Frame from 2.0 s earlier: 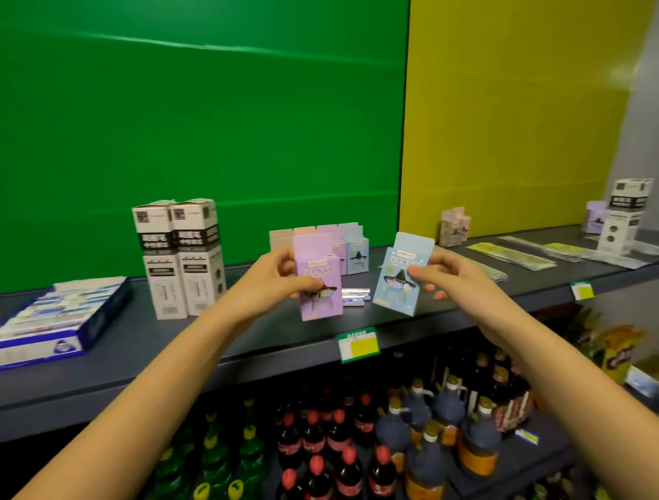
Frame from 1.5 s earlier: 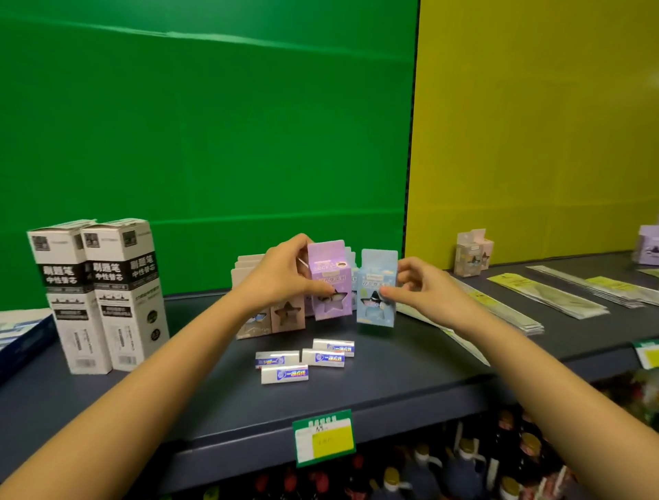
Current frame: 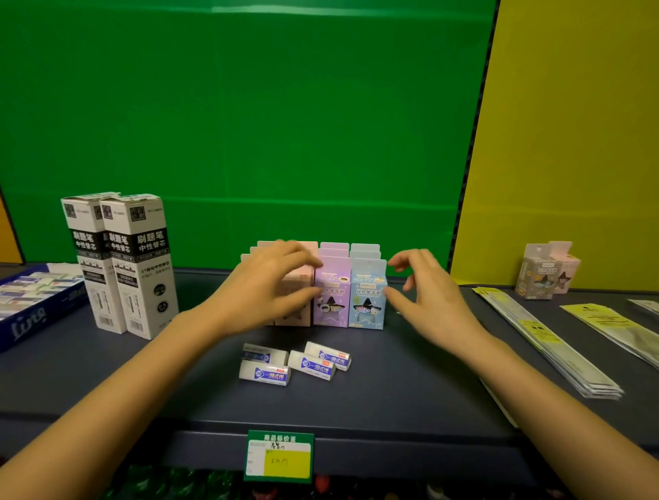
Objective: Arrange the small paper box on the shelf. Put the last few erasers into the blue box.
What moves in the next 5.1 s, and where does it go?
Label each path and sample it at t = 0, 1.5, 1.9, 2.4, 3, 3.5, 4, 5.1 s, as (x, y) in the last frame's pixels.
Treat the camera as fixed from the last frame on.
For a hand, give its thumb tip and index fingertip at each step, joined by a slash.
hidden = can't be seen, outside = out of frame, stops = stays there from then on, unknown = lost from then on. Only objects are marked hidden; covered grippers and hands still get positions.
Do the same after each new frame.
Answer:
pair of white erasers with blue labels: (265, 365) (121, 373) outside outside outside outside outside outside
pair of white erasers with blue labels: (320, 361) (280, 328) (119, 343) outside outside (2, 299) (3, 304) outside
left hand: (321, 288)/(323, 265) (152, 376)/(152, 370) outside outside outside outside outside outside
right hand: (381, 284)/(385, 261) (262, 336)/(277, 328) (91, 353)/(126, 341) outside outside/(3, 291) outside/(8, 302) outside/(8, 305) outside

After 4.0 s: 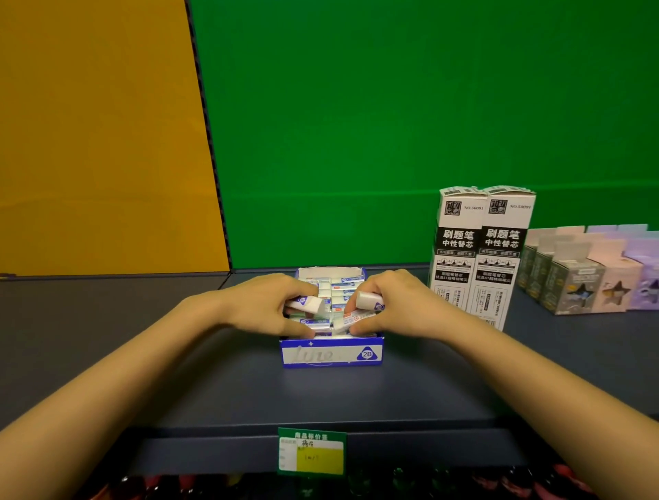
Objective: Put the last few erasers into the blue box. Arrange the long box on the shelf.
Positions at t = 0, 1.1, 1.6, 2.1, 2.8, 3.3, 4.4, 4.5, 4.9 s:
pair of white erasers with blue labels: (308, 312) (309, 321) (314, 330) (316, 332) (316, 332) hidden hidden hidden hidden
pair of white erasers with blue labels: (360, 311) (346, 321) (345, 328) (347, 330) (345, 332) hidden hidden hidden hidden
long white and black pen refill box: (455, 260) (455, 260) (455, 260) (455, 260) (455, 260) (455, 260) (505, 267) (549, 278) outside
long white and black pen refill box: (499, 260) (499, 260) (499, 260) (499, 260) (499, 260) (499, 260) (616, 284) outside outside
left hand: (319, 329)/(319, 310) (314, 318)/(317, 312) (312, 335)/(318, 322) (316, 329)/(321, 323) (317, 331)/(321, 327) (401, 272)/(395, 232) (523, 298)/(517, 261) (575, 311)/(565, 272) outside
right hand: (344, 330)/(348, 311) (346, 330)/(333, 310) (351, 338)/(344, 318) (351, 335)/(341, 325) (352, 333)/(343, 325) (491, 272)/(500, 262) (575, 301)/(585, 269) (639, 316)/(649, 278) outside

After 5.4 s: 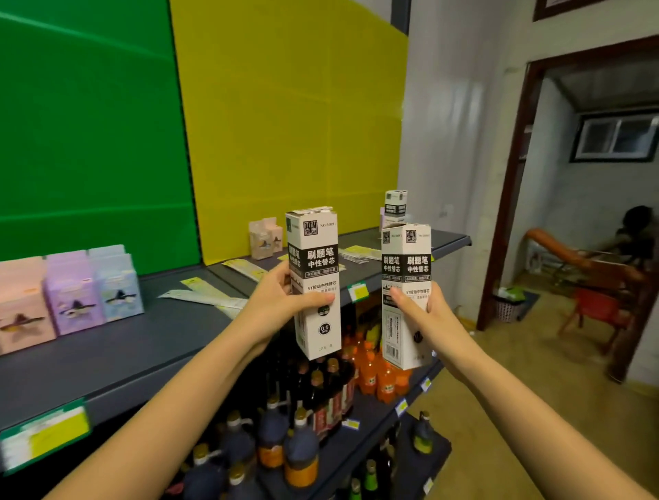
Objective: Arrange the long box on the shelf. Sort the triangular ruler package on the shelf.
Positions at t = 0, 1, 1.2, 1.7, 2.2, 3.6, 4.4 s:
long white and black pen refill box: (315, 282) (377, 203) (373, 204) (367, 216) stops
long white and black pen refill box: (407, 296) (437, 213) (440, 207) (426, 217) stops
left hand: (331, 298)/(321, 269) (386, 209)/(372, 196) (381, 210)/(366, 199) (373, 220)/(361, 211) (374, 221)/(361, 216) (401, 253)/(366, 241) (391, 247)/(367, 237)
right hand: (390, 289)/(393, 275) (436, 208)/(437, 204) (440, 203)/(441, 198) (430, 213)/(430, 207) (434, 219)/(434, 203) (404, 245)/(400, 232) (405, 246)/(398, 228)

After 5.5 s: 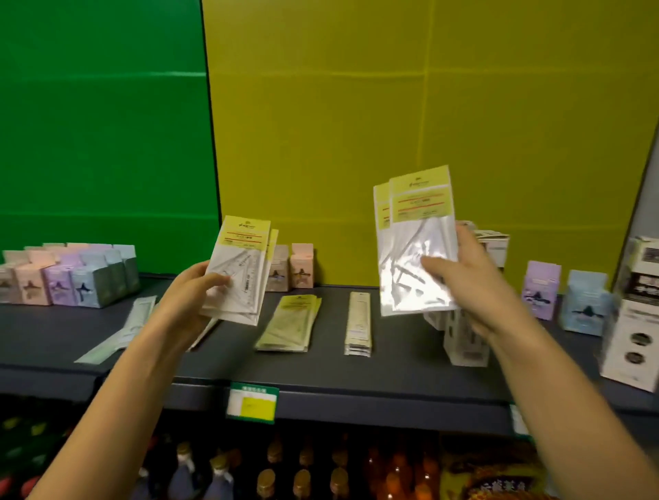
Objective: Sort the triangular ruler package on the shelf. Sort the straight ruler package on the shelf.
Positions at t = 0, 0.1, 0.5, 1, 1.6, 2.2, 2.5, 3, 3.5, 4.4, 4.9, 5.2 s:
bunch of yellow-topped triangular ruler packages: (241, 271) (225, 274) (203, 297) (213, 294) (289, 310) (292, 316) (294, 317) (289, 316) stops
bunch of yellow-topped triangular ruler packages: (416, 242) (373, 259) (307, 291) (292, 316) (299, 329) (293, 327) (295, 324) (290, 323) stops
short white straight ruler package: (138, 319) (138, 319) (138, 319) (138, 319) (138, 319) (138, 319) (138, 319) (138, 319) (138, 319) (124, 312) (142, 297) (166, 285)
long straight ruler package with yellow label: (111, 344) (111, 344) (111, 344) (111, 344) (111, 344) (111, 344) (111, 344) (111, 344) (111, 344) (111, 344) (110, 324) (114, 321)
left hand: (230, 282)/(238, 267) (212, 284)/(219, 269) (190, 301)/(197, 288) (202, 299)/(209, 285) (279, 307)/(276, 294) (289, 315)/(284, 306) (287, 299)/(281, 298) (283, 303)/(280, 298) (250, 296)/(260, 287) (123, 336)/(114, 331) (126, 334)/(116, 326) (118, 333)/(105, 330)
right hand: (421, 257)/(424, 221) (379, 269)/(379, 242) (314, 298)/(311, 280) (298, 315)/(306, 312) (310, 293)/(300, 316) (303, 287)/(286, 299) (309, 271)/(294, 291) (306, 280)/(302, 294) (276, 282)/(297, 269) (114, 328)/(156, 317) (146, 299)/(170, 302) (172, 288)/(192, 292)

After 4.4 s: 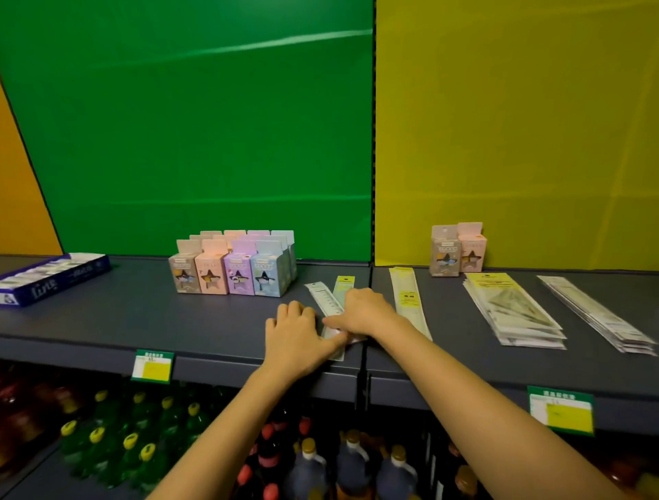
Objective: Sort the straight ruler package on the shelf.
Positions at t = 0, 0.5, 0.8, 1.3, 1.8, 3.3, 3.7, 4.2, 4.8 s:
short white straight ruler package: (326, 302) (342, 286) (381, 274) (396, 279) (437, 271) (614, 301) (628, 310) (608, 310) (591, 313)
long straight ruler package with yellow label: (341, 299) (335, 316) (330, 311) (331, 311) (333, 289) hidden (407, 304) stops
left hand: (355, 329)/(317, 321) (348, 326)/(318, 316) (329, 324)/(305, 321) (331, 324)/(311, 307) (323, 287)/(323, 301) (476, 265)/(460, 272) (623, 304)/(609, 296) (597, 301)/(568, 298) (567, 276)/(549, 277)
right hand: (321, 318)/(348, 306) (349, 288)/(363, 290) (386, 275)/(394, 280) (401, 279)/(407, 284) (447, 267)/(438, 271) (605, 299)/(594, 300) (637, 306)/(618, 318) (613, 291)/(591, 296) (602, 265)/(585, 270)

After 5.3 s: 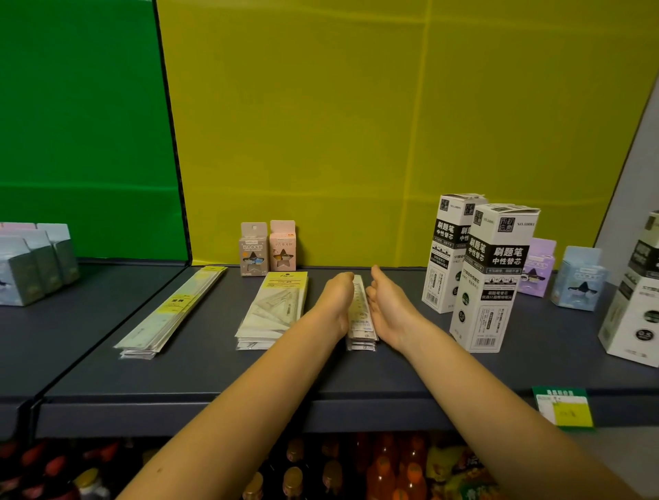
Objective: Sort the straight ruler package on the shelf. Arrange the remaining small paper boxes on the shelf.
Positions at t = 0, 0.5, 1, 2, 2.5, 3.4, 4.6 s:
small brown paper box with star window: (253, 249) (253, 249) (253, 249) (253, 249) (253, 249) (140, 199) outside
small pink paper box with star window: (283, 246) (283, 246) (283, 246) (283, 246) (283, 246) (230, 198) outside
left hand: (353, 277)/(361, 283) (224, 243)/(238, 239) (154, 296)/(168, 301) (170, 284)/(189, 280) (245, 241)/(234, 209) (140, 206)/(131, 182) outside
right hand: (368, 270)/(353, 283) (293, 253)/(291, 245) (191, 280)/(196, 282) (180, 277)/(207, 278) (276, 240)/(296, 213) (222, 204)/(238, 179) outside

